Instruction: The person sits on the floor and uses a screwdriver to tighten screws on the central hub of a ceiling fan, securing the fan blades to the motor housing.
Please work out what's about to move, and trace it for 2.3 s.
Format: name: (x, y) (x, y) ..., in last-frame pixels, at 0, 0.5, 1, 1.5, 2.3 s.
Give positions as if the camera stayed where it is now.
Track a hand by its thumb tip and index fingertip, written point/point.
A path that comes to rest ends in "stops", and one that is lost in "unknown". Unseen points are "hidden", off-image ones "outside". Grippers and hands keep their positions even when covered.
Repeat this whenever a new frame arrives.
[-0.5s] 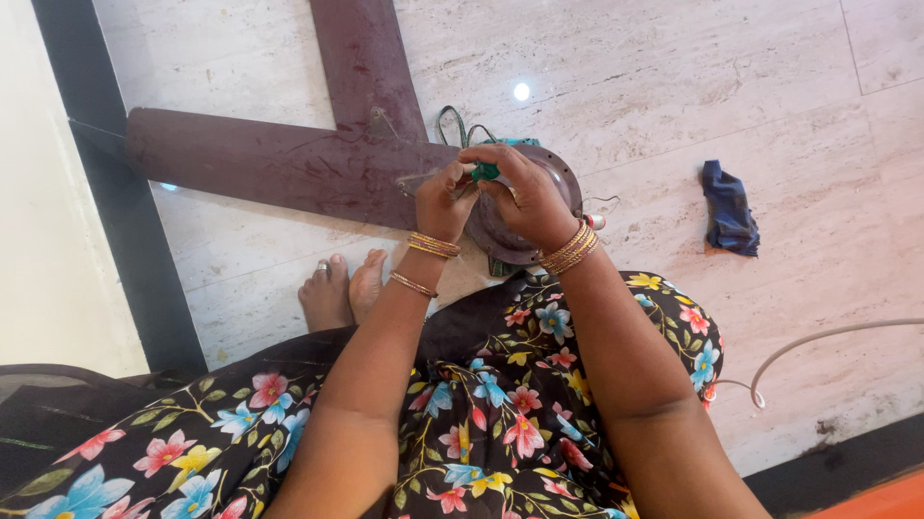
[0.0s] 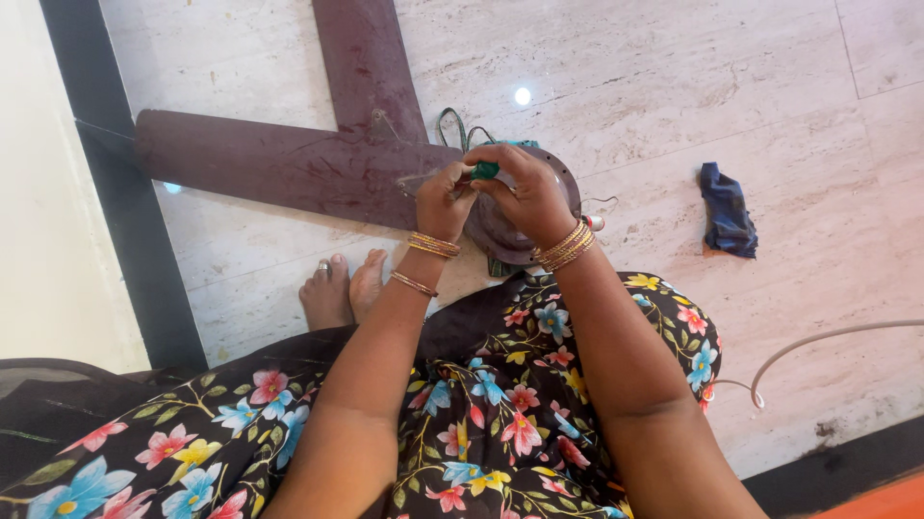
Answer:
green-handled screwdriver: (484, 170) (479, 166) (478, 169) (488, 169) (499, 154)
left hand: (479, 183)/(473, 169) (471, 184)/(471, 170) (476, 183)/(470, 172) (476, 185)/(474, 174) (408, 205)/(386, 230)
right hand: (474, 185)/(473, 156) (468, 184)/(472, 137) (475, 184)/(470, 142) (466, 173)/(489, 149) (495, 173)/(502, 139)

